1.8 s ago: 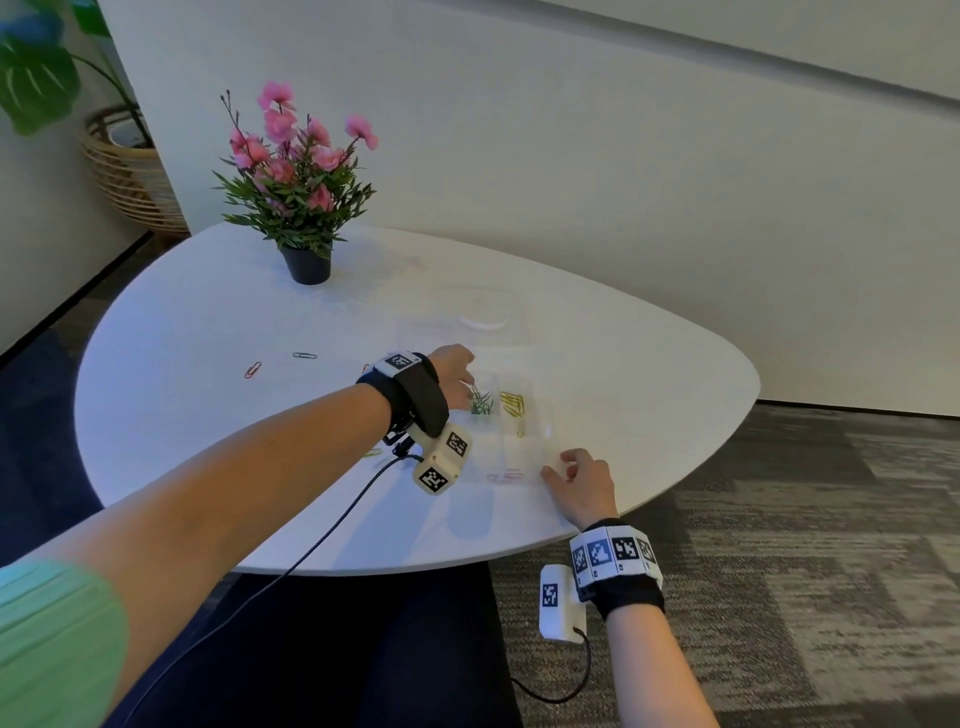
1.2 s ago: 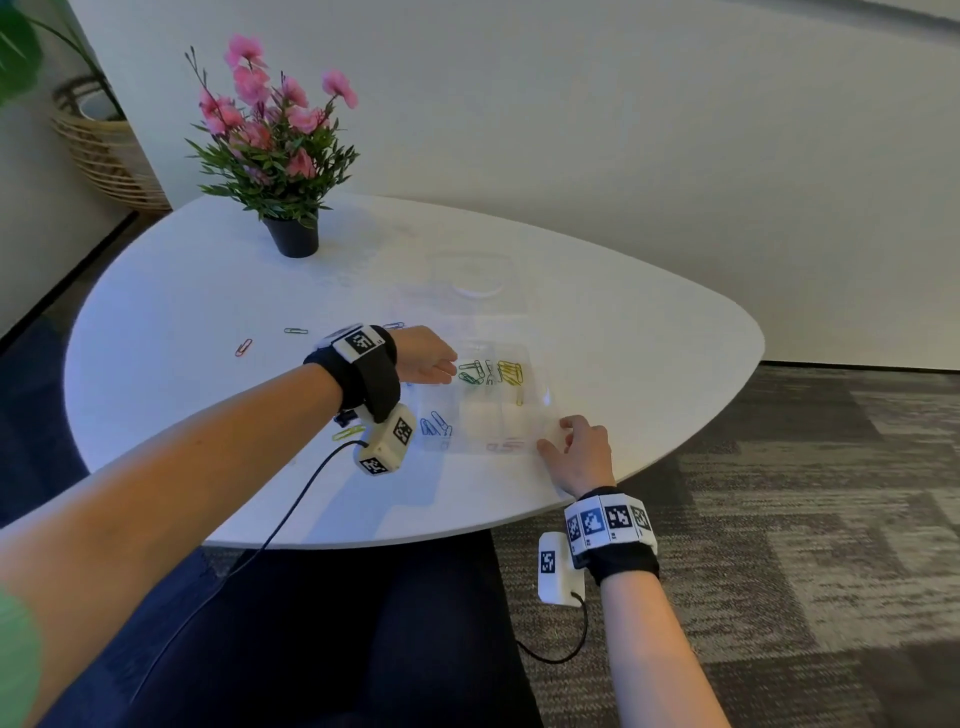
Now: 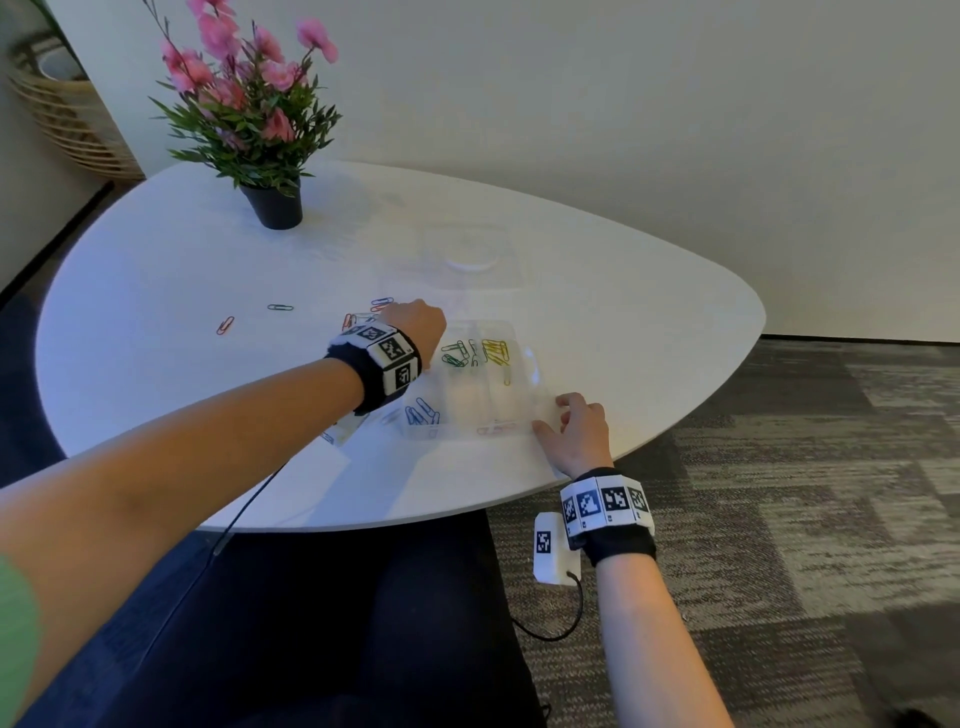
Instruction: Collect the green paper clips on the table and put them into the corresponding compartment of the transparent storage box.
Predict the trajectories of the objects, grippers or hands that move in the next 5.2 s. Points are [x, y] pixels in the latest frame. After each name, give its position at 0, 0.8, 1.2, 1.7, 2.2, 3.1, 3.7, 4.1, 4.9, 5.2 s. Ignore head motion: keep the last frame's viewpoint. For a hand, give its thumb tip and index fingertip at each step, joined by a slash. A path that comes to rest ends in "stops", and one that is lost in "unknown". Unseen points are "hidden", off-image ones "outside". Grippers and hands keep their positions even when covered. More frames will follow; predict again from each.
left hand: [417, 359]/[419, 345] [429, 356]/[424, 354] [418, 354]/[416, 362] [444, 323]/[442, 329] [475, 352]/[472, 349] [446, 350]/[450, 345] [418, 336]/[423, 334] [437, 333]/[463, 345] [397, 353]/[402, 337] [398, 352]/[406, 335]
right hand: [536, 420]/[557, 400] [534, 423]/[557, 400] [534, 423]/[557, 400] [555, 374]/[547, 370] [489, 348]/[484, 341] [490, 375]/[488, 376] [461, 375]/[460, 371] [511, 365]/[501, 355] [484, 348]/[477, 350] [480, 320]/[483, 327]

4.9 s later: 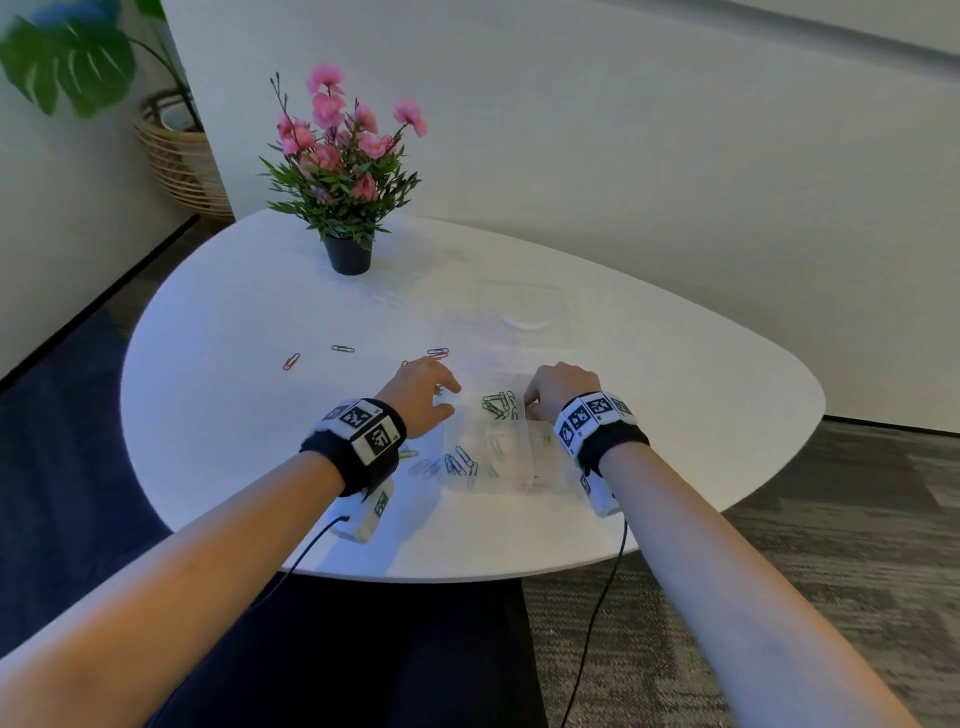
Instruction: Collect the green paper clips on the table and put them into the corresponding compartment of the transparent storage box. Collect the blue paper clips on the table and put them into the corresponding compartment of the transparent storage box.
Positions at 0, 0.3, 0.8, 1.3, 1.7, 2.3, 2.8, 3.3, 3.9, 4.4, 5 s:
yellow paper clip: hidden hidden hidden hidden [388, 465] [388, 465] [388, 465] [388, 465] [379, 469] [396, 456] [419, 437]
yellow paper clip: hidden hidden hidden hidden hidden [405, 454] hidden hidden [346, 426] [348, 432] [351, 439]
left hand: [451, 406]/[456, 390] [452, 405]/[460, 388] [474, 401]/[512, 400] [475, 404]/[513, 399] [433, 346]/[451, 337] [429, 431]/[422, 385] [401, 450]/[406, 445] [374, 428]/[387, 429] [340, 424]/[354, 419] [324, 407]/[344, 413] [343, 426]/[368, 427]
right hand: [535, 409]/[526, 409] [535, 381]/[536, 388] [546, 447]/[551, 424] [546, 457]/[549, 433] [594, 470]/[605, 448] [590, 488]/[598, 469] [577, 486]/[580, 479] [428, 497]/[420, 481] [387, 469]/[393, 462] [391, 440]/[389, 448] [444, 433]/[431, 428]

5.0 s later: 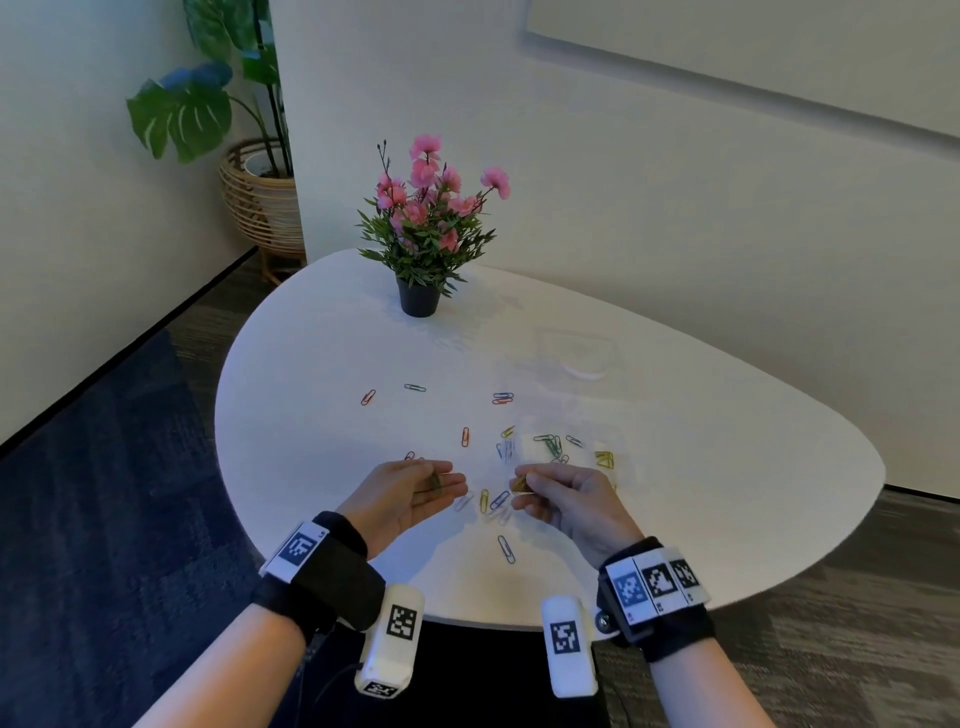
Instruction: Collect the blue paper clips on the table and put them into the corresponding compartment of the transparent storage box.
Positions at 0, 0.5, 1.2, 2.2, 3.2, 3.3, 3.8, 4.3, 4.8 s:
transparent storage box: [578, 468] [578, 468] [578, 468] [576, 482] [576, 476] [575, 476] [594, 479] stops
yellow paper clip: [519, 483] [636, 466] hidden hidden hidden hidden hidden hidden hidden
yellow paper clip: [437, 479] [461, 483] [499, 489] hidden hidden hidden hidden hidden hidden
left hand: [430, 466]/[455, 468] [458, 495]/[476, 480] [501, 496]/[493, 481] [386, 486]/[371, 461] [387, 495]/[374, 469] [386, 494]/[372, 469] [389, 510]/[377, 475] stops
right hand: [529, 479]/[517, 474] [645, 467]/[632, 464] [509, 485]/[502, 485] [620, 503]/[620, 458] [614, 492]/[617, 477] [612, 492]/[614, 467] [498, 522]/[491, 511] [487, 494]/[477, 488] [485, 513]/[493, 494]

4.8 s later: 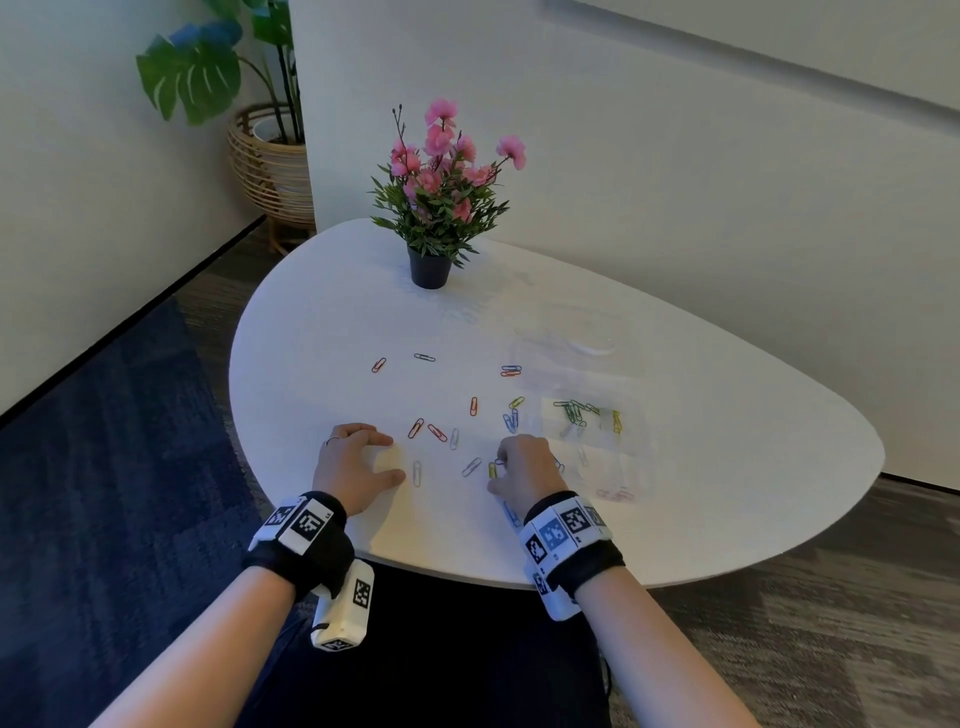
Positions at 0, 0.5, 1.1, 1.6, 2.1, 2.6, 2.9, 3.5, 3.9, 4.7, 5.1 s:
yellow paper clip: [494, 470] [476, 468] [630, 400] hidden hidden hidden hidden hidden hidden hidden hidden
yellow paper clip: [516, 402] [516, 402] [516, 402] [516, 402] [525, 407] [535, 413] [541, 416] [653, 414] hidden hidden hidden
left hand: [399, 473]/[388, 441] [399, 473]/[388, 442] [399, 473]/[388, 442] [473, 428]/[472, 405] [508, 415]/[506, 416] [515, 407]/[512, 383] [541, 421]/[520, 358] [445, 427]/[433, 397] [392, 441]/[382, 416] [378, 447]/[366, 424] [380, 455]/[375, 428]
right hand: [493, 479]/[500, 462] [487, 467]/[488, 465] [631, 407]/[633, 403] [560, 460]/[552, 457] [538, 476]/[535, 468] [555, 446]/[550, 425] [555, 411]/[550, 403] [656, 405]/[656, 399] [642, 419]/[634, 412] [629, 412]/[669, 380] [597, 378]/[597, 362]

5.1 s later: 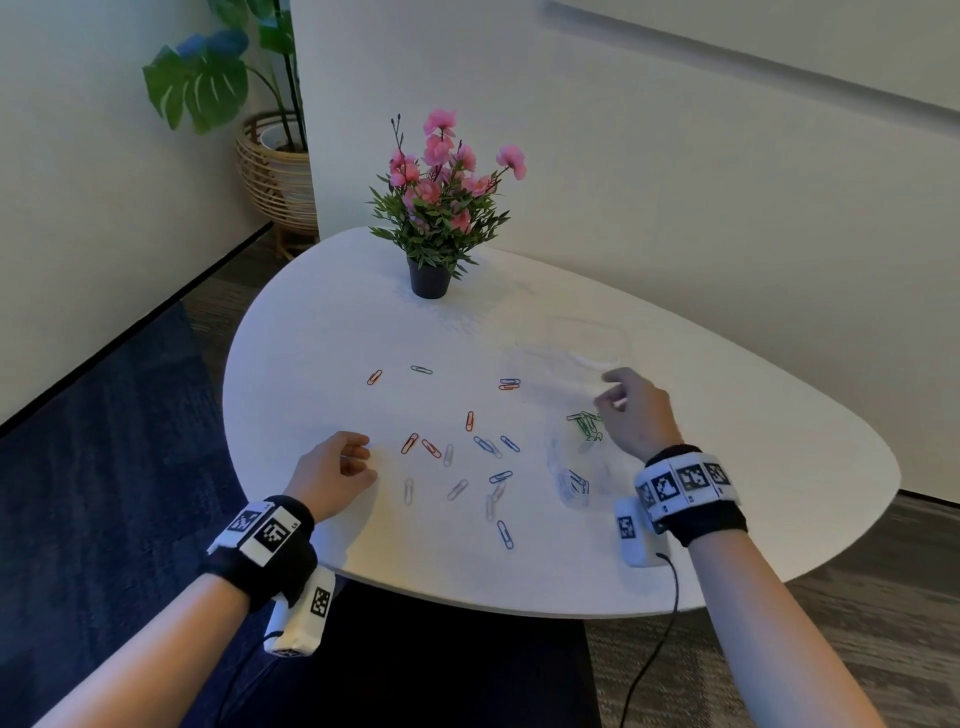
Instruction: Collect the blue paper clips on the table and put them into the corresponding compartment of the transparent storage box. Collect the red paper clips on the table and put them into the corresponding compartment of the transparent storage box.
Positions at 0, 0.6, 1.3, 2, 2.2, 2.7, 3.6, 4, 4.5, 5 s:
red paper clip: [470, 422] [470, 422] [470, 422] [469, 421] [450, 408] [449, 407] [441, 410] [464, 421] [457, 419] [502, 373]
red paper clip: [430, 447] [430, 447] [430, 447] [430, 447] [421, 448] [396, 451] [408, 440] [408, 440] [417, 442] hidden
left hand: [371, 471]/[368, 442] [375, 481]/[376, 448] [385, 470]/[390, 438] [424, 451]/[423, 439] [417, 440]/[414, 433] [388, 433]/[394, 436] [381, 436]/[385, 429] [385, 411]/[377, 425] [416, 440]/[400, 444] [372, 384]/[355, 385]
right hand: [594, 395]/[596, 378] [508, 415]/[503, 411] [500, 439]/[503, 450] [473, 415]/[472, 417] [463, 416]/[466, 421] [465, 411]/[466, 416] [455, 407]/[460, 415] [486, 404]/[476, 411] [468, 423]/[474, 430] [503, 391]/[502, 393]

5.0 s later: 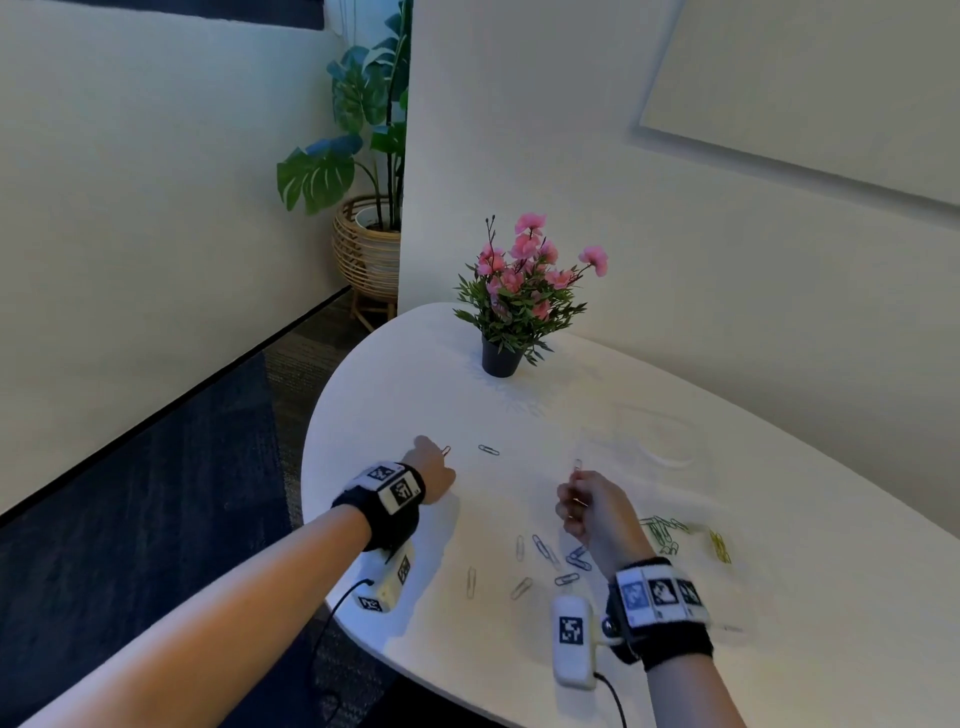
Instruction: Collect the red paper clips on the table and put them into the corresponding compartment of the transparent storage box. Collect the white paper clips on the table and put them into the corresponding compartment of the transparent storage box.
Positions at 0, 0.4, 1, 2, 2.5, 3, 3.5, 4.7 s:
red paper clip: [446, 450] [453, 455] [465, 463] hidden hidden hidden hidden hidden
red paper clip: [578, 468] [667, 537] [621, 603] [601, 580] [590, 567] [690, 620] [862, 696] [862, 696]
red paper clip: hidden hidden hidden hidden [594, 568] [695, 622] [862, 696] [862, 696]
red paper clip: hidden hidden hidden hidden [590, 567] [690, 620] [862, 696] [862, 696]
red paper clip: hidden [672, 536] [631, 603] [612, 581] [603, 571] [706, 626] [862, 696] [862, 696]
left hand: [443, 462]/[425, 460] [445, 446]/[434, 448] [455, 451]/[448, 447] [558, 531]/[580, 547] [571, 548]/[582, 553] [633, 571]/[652, 585] [723, 574]/[727, 578] [507, 566]/[518, 574]
right hand: [578, 488]/[578, 491] [666, 508]/[649, 516] [615, 573]/[579, 578] [568, 517]/[553, 513] [755, 630]/[747, 631] [746, 672]/[740, 647] [762, 689]/[760, 673] [657, 614]/[651, 582]

